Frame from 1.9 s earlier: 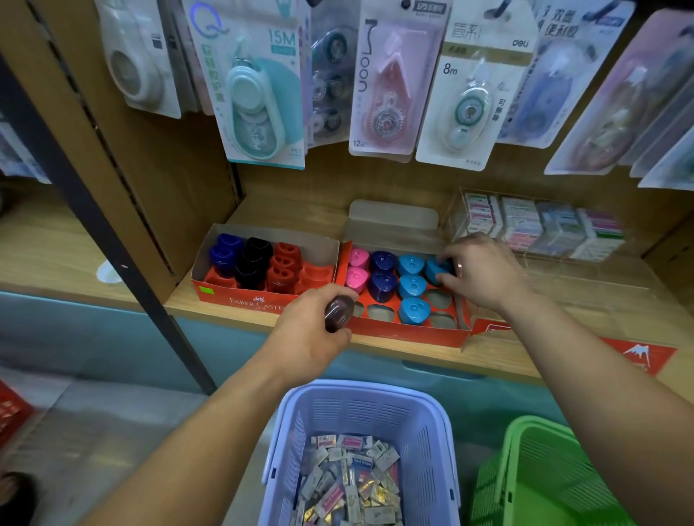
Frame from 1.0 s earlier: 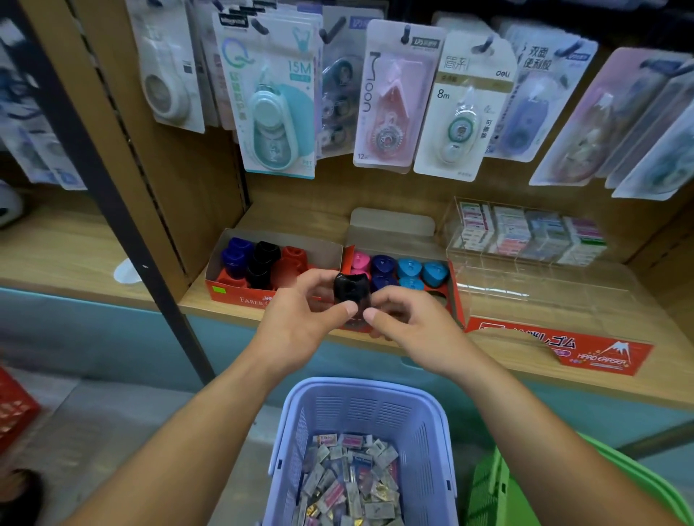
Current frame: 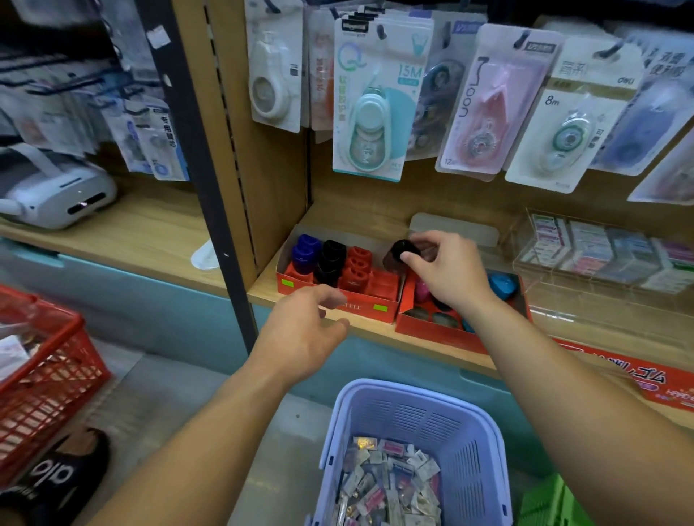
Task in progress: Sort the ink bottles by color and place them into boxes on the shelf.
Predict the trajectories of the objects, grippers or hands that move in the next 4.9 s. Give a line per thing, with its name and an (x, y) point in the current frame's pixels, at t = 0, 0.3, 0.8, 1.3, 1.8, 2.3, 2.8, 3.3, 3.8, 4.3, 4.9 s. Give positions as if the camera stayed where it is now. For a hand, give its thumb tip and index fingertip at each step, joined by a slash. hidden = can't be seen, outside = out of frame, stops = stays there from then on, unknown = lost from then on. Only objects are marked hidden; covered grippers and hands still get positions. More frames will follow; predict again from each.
black ink bottle: (399, 255) (387, 267) stops
navy-capped blue ink bottle: hidden hidden hidden outside outside outside outside outside outside outside (517, 511)
left hand: (346, 315)/(347, 290) (355, 314)/(355, 290) (471, 409)/(476, 386) outside outside outside outside outside outside outside outside/(542, 517)
right hand: (405, 251)/(406, 237) (386, 264)/(387, 250) (564, 426)/(570, 409) outside outside outside outside outside outside outside outside

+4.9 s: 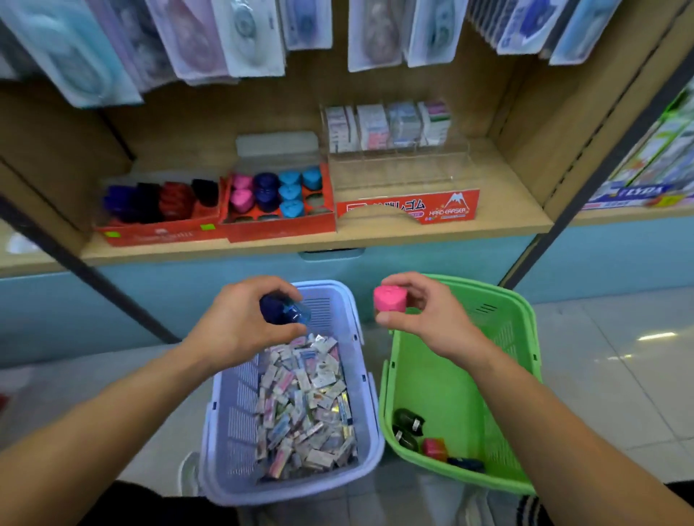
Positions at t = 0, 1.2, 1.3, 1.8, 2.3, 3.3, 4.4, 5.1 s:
navy-capped teal ink bottle: (293, 311) (166, 257) (166, 255) (170, 255) (164, 246) (211, 242) (259, 211) (261, 210)
navy-capped blue ink bottle: (274, 308) (141, 257) (141, 256) (145, 255) (139, 250) (173, 246) (189, 232) (265, 210)
pink ink bottle: (390, 299) (231, 209) (230, 209) (235, 214) stops
left hand: (304, 332)/(299, 307) (187, 268)/(169, 247) (187, 267)/(169, 246) (188, 266)/(172, 243) (189, 261)/(168, 229) (217, 257)/(204, 225) (217, 249)/(197, 202) (250, 245)/(236, 208)
right hand: (376, 321)/(381, 287) (234, 221)/(227, 202) (232, 216)/(227, 203) (232, 215)/(229, 205) (173, 246)/(172, 237) (209, 251)/(213, 239) (263, 209)/(259, 201) (276, 219)/(267, 191)

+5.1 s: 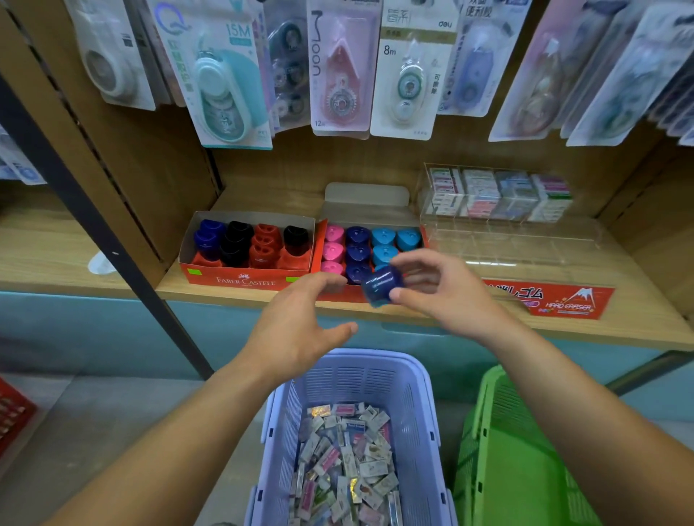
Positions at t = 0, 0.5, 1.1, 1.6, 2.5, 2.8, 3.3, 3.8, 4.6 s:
navy-capped blue ink bottle: (382, 285) (414, 246) (411, 256) stops
left hand: (357, 322)/(346, 275) (352, 308)/(339, 265) (348, 310)/(339, 271) (344, 316)/(336, 275) (503, 518)/(497, 463) outside/(486, 463) (490, 512)/(485, 460) (490, 513)/(488, 462) outside
right hand: (390, 295)/(389, 264) (417, 255)/(409, 228) (408, 261)/(402, 236) (409, 265)/(404, 240) (548, 510)/(549, 487) outside/(489, 518) outside outside outside

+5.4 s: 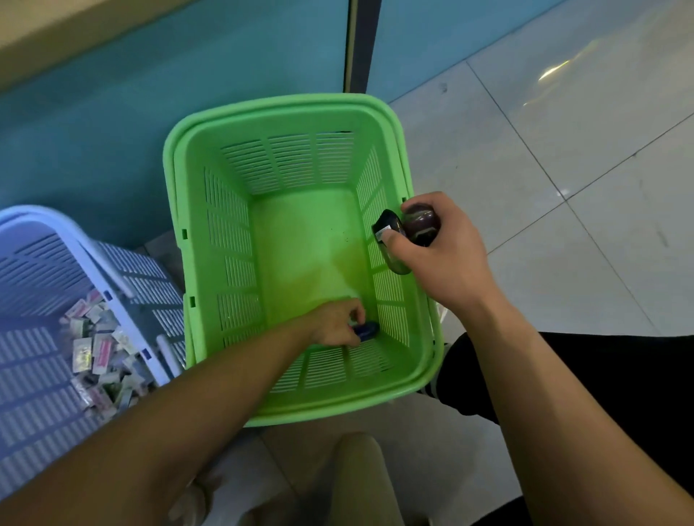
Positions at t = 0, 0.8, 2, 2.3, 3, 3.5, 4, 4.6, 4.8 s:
pink ink bottle: hidden (321, 324) outside outside outside outside hidden hidden hidden
black ink bottle: (421, 223) (408, 218) outside outside outside outside hidden outside outside
black ink bottle: (391, 241) (376, 236) outside outside outside outside hidden hidden hidden
purple-blue ink bottle: (365, 330) (339, 292) outside outside outside outside hidden hidden hidden
left hand: (352, 345)/(361, 324) (355, 308)/(352, 296) outside outside outside outside unknown
right hand: (384, 229)/(402, 209) (367, 227)/(387, 202) unknown

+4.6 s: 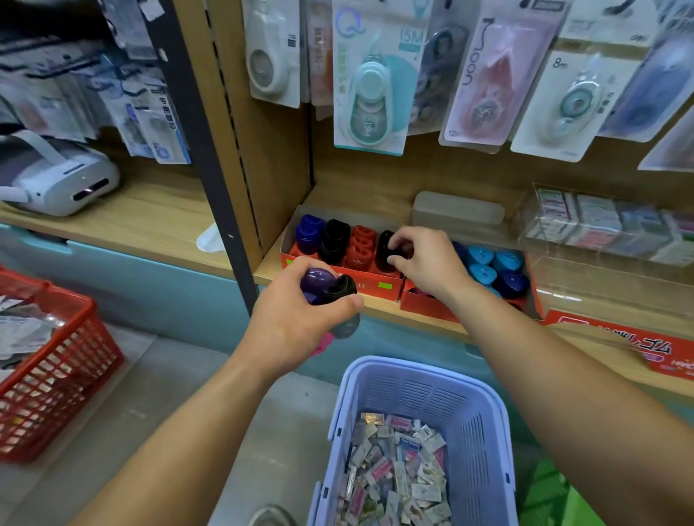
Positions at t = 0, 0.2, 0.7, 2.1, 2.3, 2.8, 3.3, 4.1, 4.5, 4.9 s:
pink ink bottle: (322, 343) (322, 341) (329, 338) (333, 328) (327, 321) (315, 321) (312, 326) (258, 326) (307, 311) (434, 311)
black ink bottle: (344, 305) (344, 303) (395, 297) (386, 262) stops
purple-blue ink bottle: (318, 284) (316, 283) (334, 290) (340, 285) (339, 284) (334, 279) (332, 272) (302, 243) stops
left hand: (362, 294)/(339, 274) (361, 290)/(337, 270) (366, 292)/(347, 267) (362, 282)/(341, 256) (358, 279)/(338, 253) (339, 260)/(324, 256) (338, 275)/(321, 250) (274, 285)/(263, 278) (319, 267)/(314, 264) (437, 307)/(432, 291)
right hand: (389, 256)/(388, 246) (397, 254)/(389, 250) (388, 302)/(388, 271) (393, 262)/(381, 244) (396, 257)/(384, 237) (359, 273)/(351, 276) (349, 282)/(346, 252) (297, 241)/(295, 224) (311, 324)/(310, 293) (442, 326)/(442, 296)

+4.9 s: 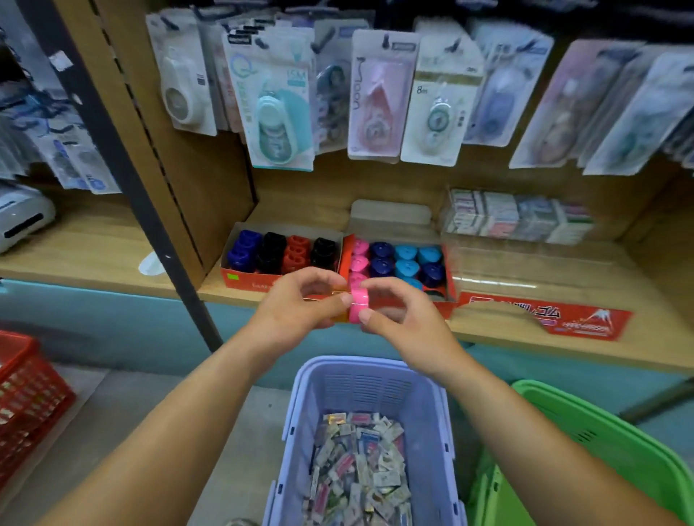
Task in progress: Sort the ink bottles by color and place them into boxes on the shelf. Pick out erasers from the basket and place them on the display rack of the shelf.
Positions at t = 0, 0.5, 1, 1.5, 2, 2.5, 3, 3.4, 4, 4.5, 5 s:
pink ink bottle: (354, 303) (436, 276) (441, 284) (441, 285) (438, 289) (436, 292) (438, 287) (438, 287) hidden hidden hidden
left hand: (351, 298)/(348, 285) (385, 308)/(381, 288) (382, 314)/(376, 279) (380, 313)/(376, 285) (379, 311)/(375, 286) (380, 313)/(376, 288) (376, 395)/(377, 374) (350, 498)/(339, 465) (366, 470)/(343, 441) (366, 479)/(350, 451) (376, 476)/(360, 456)
right hand: (358, 314)/(357, 288) (443, 281)/(443, 256) (441, 284)/(439, 263) (443, 285)/(442, 275) (428, 291)/(428, 273) (430, 291)/(430, 273) (438, 401)/(438, 378) (380, 491)/(390, 460) (375, 470)/(396, 454) (380, 478)/(390, 461) (378, 465)/(379, 464)

